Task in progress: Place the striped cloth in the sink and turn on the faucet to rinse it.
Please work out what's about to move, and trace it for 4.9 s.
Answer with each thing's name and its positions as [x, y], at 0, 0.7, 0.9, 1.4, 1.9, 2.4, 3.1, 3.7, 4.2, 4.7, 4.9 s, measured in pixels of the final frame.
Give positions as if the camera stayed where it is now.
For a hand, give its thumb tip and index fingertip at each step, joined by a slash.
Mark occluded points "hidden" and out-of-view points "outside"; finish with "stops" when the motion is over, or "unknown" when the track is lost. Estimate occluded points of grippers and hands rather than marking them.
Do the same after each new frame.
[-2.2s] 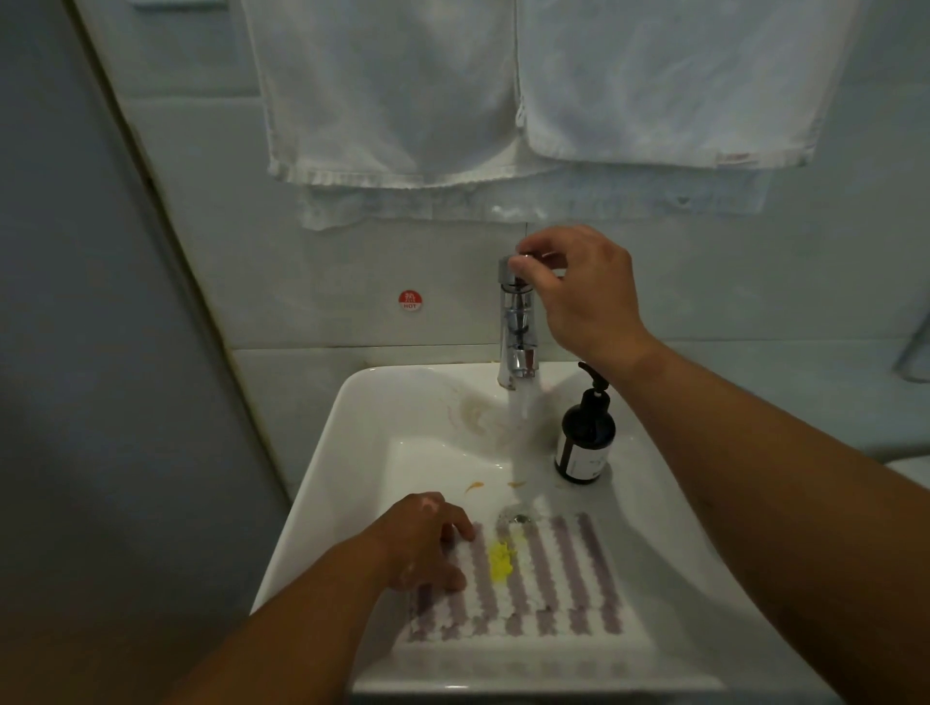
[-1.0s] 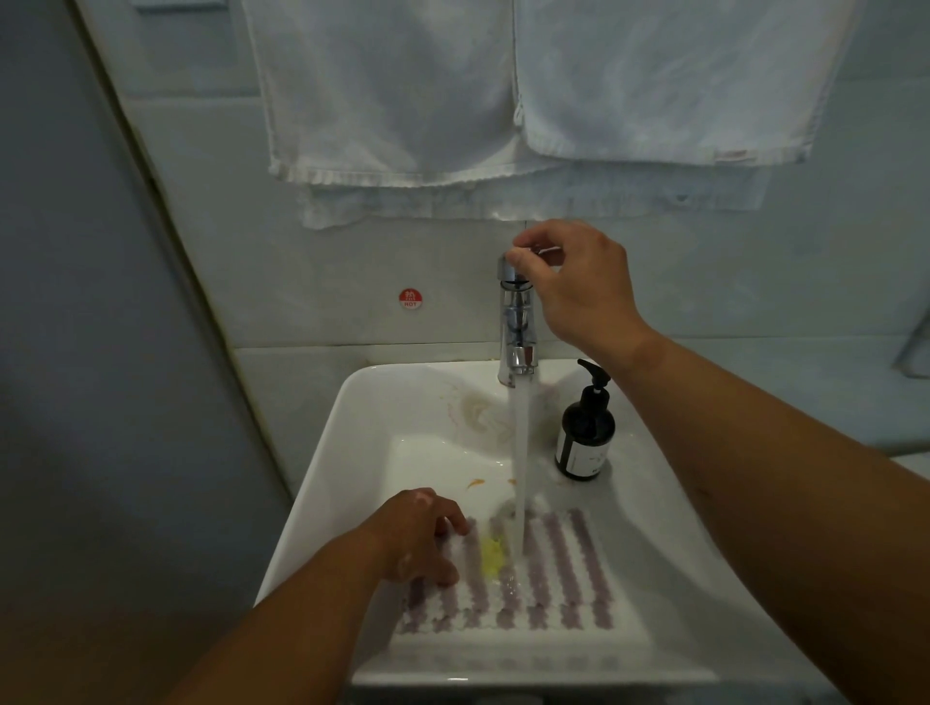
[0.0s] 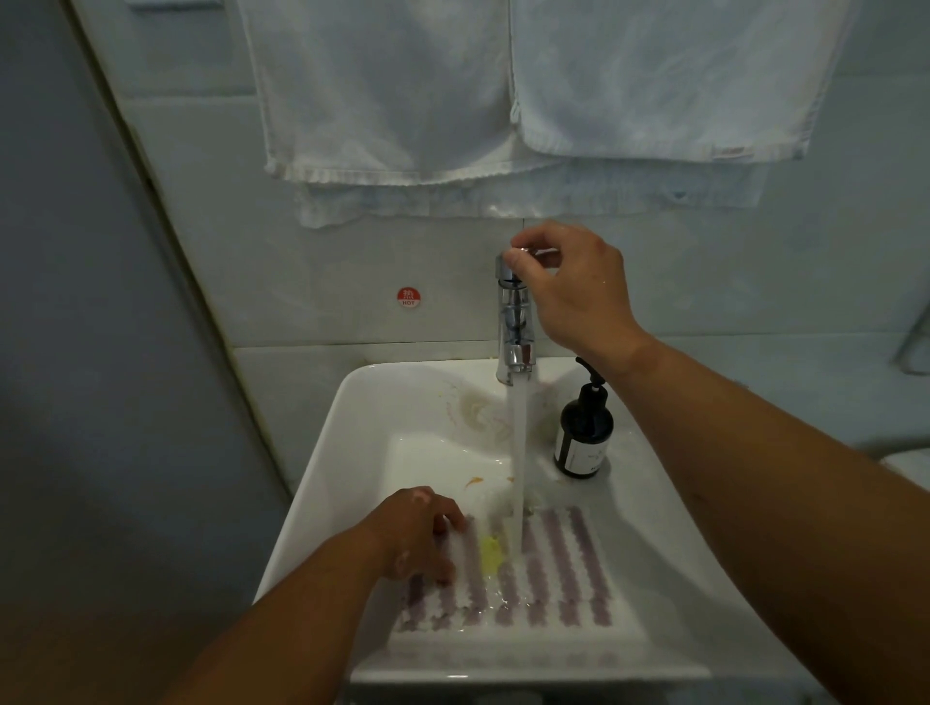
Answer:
black pump soap bottle: [584, 429] [584, 429] [584, 429] [584, 427] [594, 518] [581, 577] [577, 504] [587, 442] [593, 425] stops
left hand: [456, 570]/[468, 519] [454, 571]/[466, 519] [456, 571]/[467, 522] [457, 573]/[466, 523] [454, 572]/[465, 523] [457, 573]/[465, 523] [457, 572]/[465, 524] [457, 573]/[465, 524] [453, 564]/[458, 515] [446, 587]/[443, 521] [444, 583]/[442, 540]
right hand: [509, 247]/[510, 245] [513, 318]/[516, 265] [537, 342]/[552, 270] [555, 449]/[577, 406] [539, 508]/[549, 453] [533, 586]/[485, 494] [537, 522]/[523, 405] [575, 470]/[585, 423] [583, 498]/[617, 451] [548, 583]/[537, 516] [555, 579]/[555, 557]

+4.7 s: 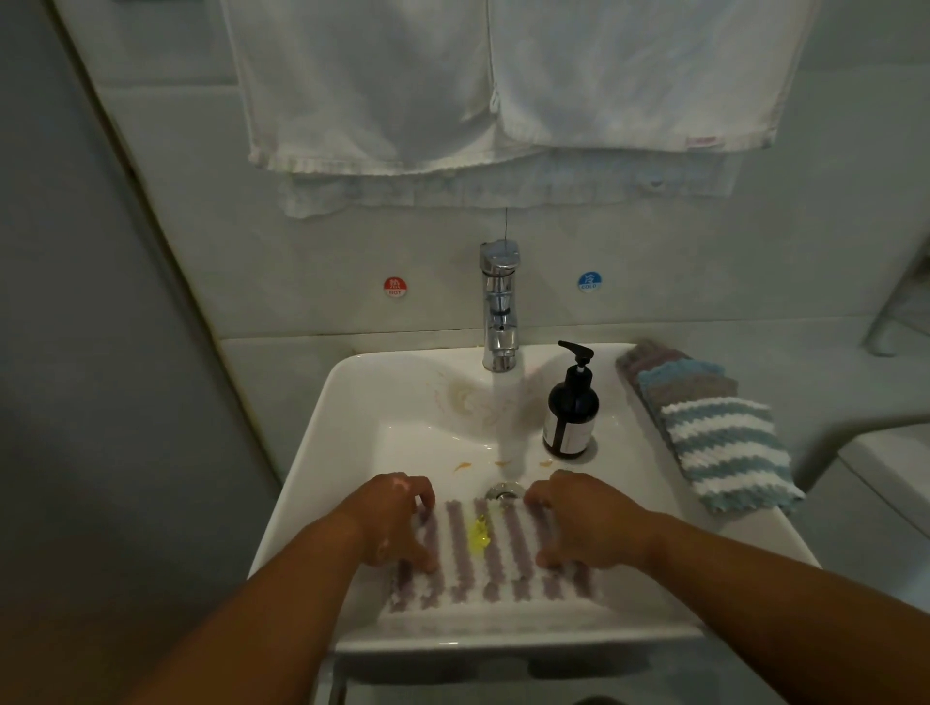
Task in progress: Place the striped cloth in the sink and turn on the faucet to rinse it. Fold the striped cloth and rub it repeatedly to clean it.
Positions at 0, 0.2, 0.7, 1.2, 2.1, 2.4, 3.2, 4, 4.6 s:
purple and white striped cloth: [491, 554] [488, 560] [494, 458] [507, 438] [489, 445] [508, 444] [484, 440] [485, 436] [513, 443]
left hand: [435, 566]/[432, 504] [434, 563]/[431, 523] [455, 427]/[469, 431] [482, 394]/[498, 406] [469, 395]/[482, 407] [487, 391]/[500, 406] [468, 407]/[480, 419] [480, 402]/[486, 418] [489, 403]/[512, 422]
right hand: [534, 560]/[523, 497] [540, 555]/[541, 536] [518, 431]/[512, 421] [503, 381]/[497, 394] [486, 424]/[482, 445] [504, 408]/[496, 436] [479, 432]/[478, 458] [484, 417]/[474, 431] [519, 402]/[509, 425]

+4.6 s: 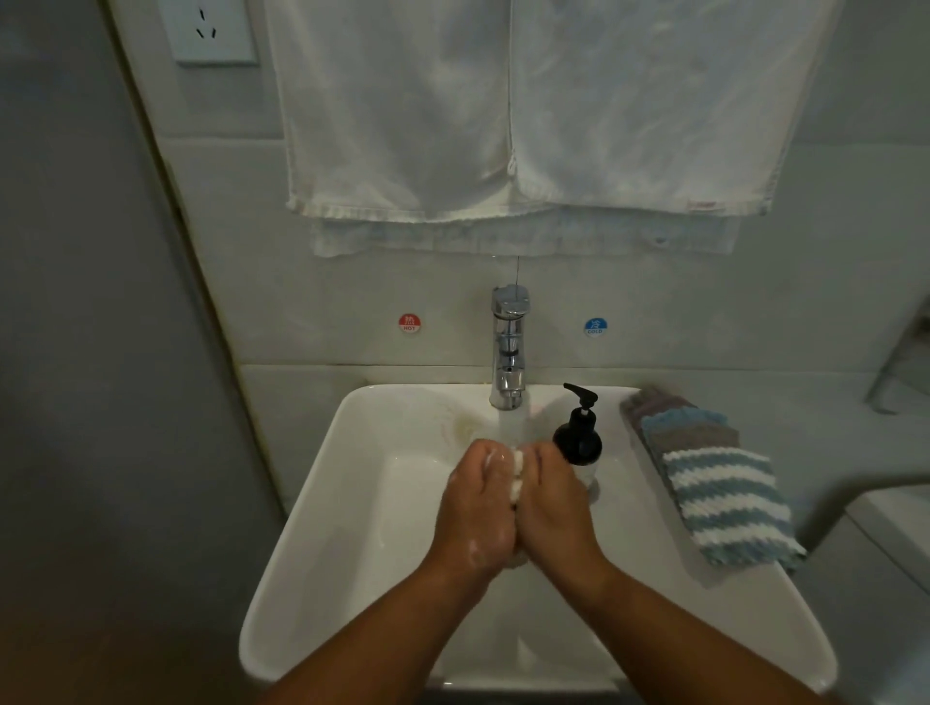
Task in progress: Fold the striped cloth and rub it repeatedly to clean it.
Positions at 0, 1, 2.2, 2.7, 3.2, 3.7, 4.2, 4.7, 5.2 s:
purple and white striped cloth: [516, 483] [499, 475] [516, 486] [520, 487] [499, 497] [492, 487] [516, 491] [502, 495] [500, 507]
left hand: [495, 443]/[516, 463] [497, 460]/[505, 478] [512, 460]/[525, 486] [505, 455]/[516, 479] [477, 433]/[487, 447] [500, 467]/[504, 474] [523, 489]/[520, 486] [423, 468]/[432, 475] [475, 493]/[475, 469]
right hand: [523, 443]/[513, 465] [500, 455]/[492, 473] [522, 451]/[516, 469] [525, 446]/[514, 469] [504, 482]/[495, 504] [500, 465]/[492, 484] [524, 448]/[517, 469] [554, 476]/[554, 465] [523, 477]/[532, 472]

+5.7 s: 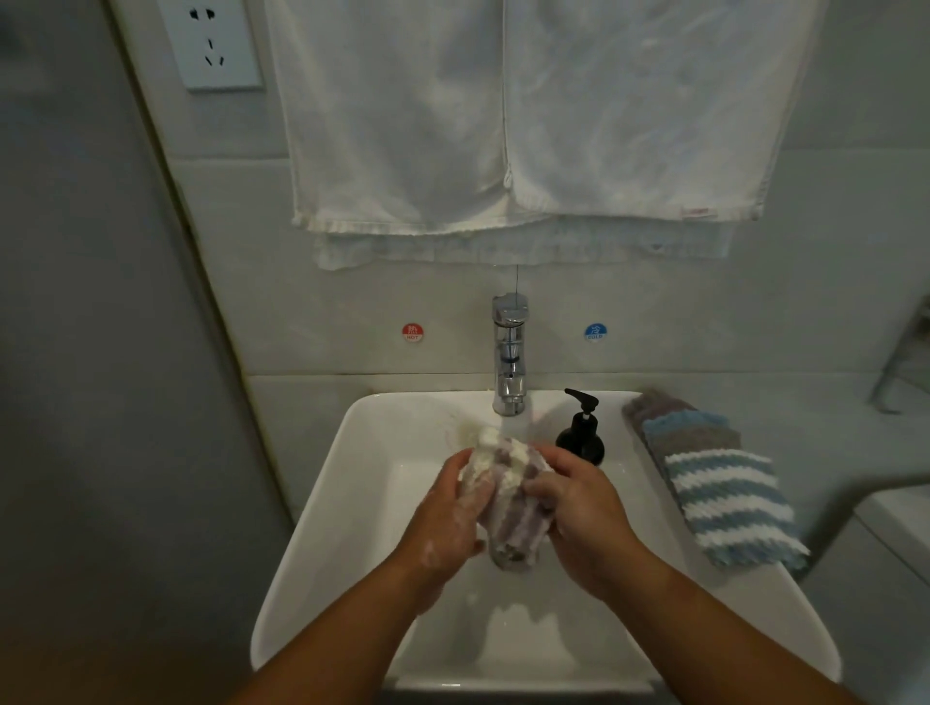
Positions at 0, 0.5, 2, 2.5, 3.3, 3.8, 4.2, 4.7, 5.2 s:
purple and white striped cloth: [507, 494] [527, 474] [510, 483] [530, 482] [521, 484] [534, 483] [538, 486] [524, 487] [508, 488]
left hand: [500, 465]/[495, 449] [522, 473]/[526, 459] [512, 471]/[512, 476] [522, 471]/[529, 485] [523, 482]/[532, 491] [520, 463]/[534, 481] [530, 462]/[537, 482] [504, 455]/[516, 468] [497, 459]/[497, 465]
right hand: [527, 491]/[515, 453] [551, 433]/[535, 443] [516, 455]/[509, 471] [535, 452]/[524, 474] [527, 451]/[523, 463] [529, 469]/[521, 491] [523, 473]/[524, 484] [511, 496]/[502, 509] [507, 489]/[499, 497]

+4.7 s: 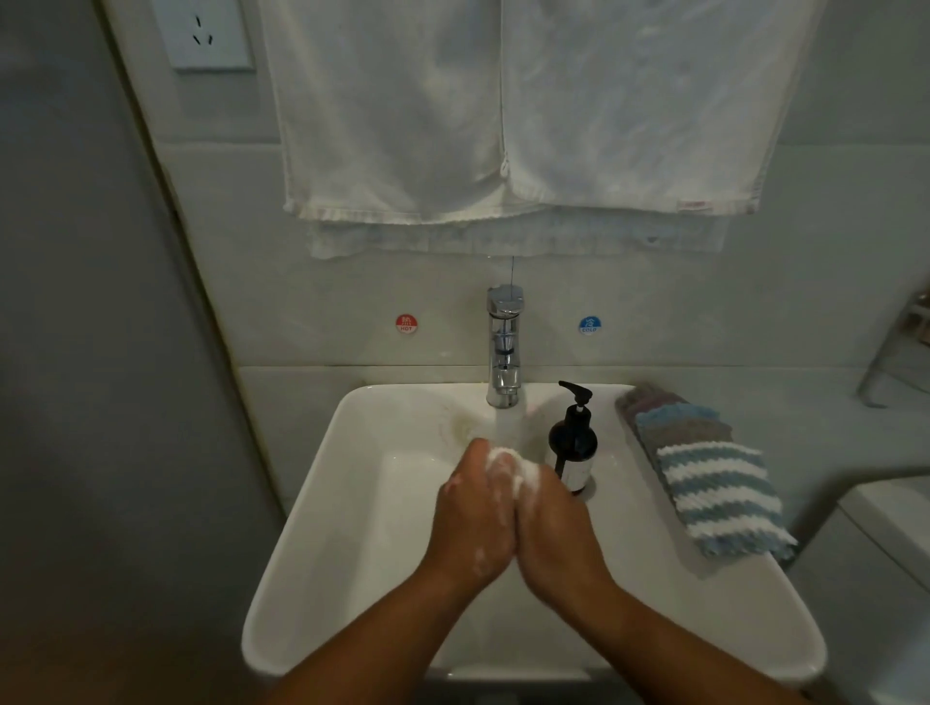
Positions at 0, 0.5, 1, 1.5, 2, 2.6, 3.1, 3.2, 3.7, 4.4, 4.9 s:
left hand: [498, 446]/[510, 460] [492, 450]/[492, 457] [532, 485]/[523, 478] [518, 467]/[526, 475] [496, 449]/[505, 465] [518, 469]/[517, 481] [517, 459]/[523, 469] [487, 439]/[496, 453] [489, 449]/[498, 459] [479, 442]/[487, 451] [486, 484]/[475, 491]
right hand: [505, 487]/[496, 501] [501, 480]/[493, 488] [518, 444]/[513, 457] [518, 450]/[515, 463] [501, 497]/[499, 508] [522, 457]/[518, 472] [517, 461]/[510, 485] [502, 480]/[492, 492] [510, 486]/[500, 493] [495, 490]/[492, 494] [534, 446]/[524, 446]

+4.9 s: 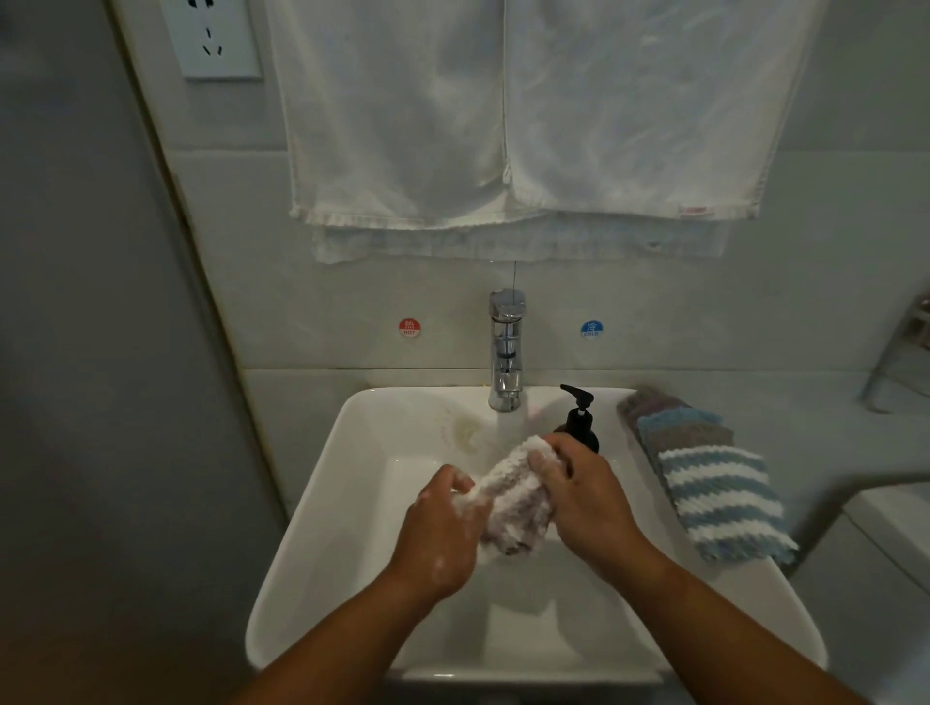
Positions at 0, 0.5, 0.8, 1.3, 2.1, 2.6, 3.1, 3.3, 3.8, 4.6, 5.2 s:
purple and white striped cloth: [513, 497] [501, 489] [503, 489] [496, 482] [499, 479] [521, 477] [529, 479] [500, 491] [514, 480] [521, 480] [519, 489]
left hand: [487, 486]/[476, 494] [471, 444]/[484, 451] [476, 442]/[481, 439] [486, 448]/[486, 453] [497, 453]/[499, 454] [519, 470]/[521, 468] [514, 468]/[531, 472] [488, 452]/[496, 460] [514, 465]/[520, 476] [533, 473]/[526, 475] [511, 461]/[518, 463]
right hand: [535, 449]/[525, 449] [491, 495]/[492, 475] [509, 462]/[504, 441] [497, 461]/[492, 483] [489, 482]/[490, 480] [530, 442]/[527, 454] [528, 445]/[525, 455] [481, 509]/[491, 490] [516, 456]/[516, 466] [516, 465]/[524, 466] [500, 508]/[510, 490]

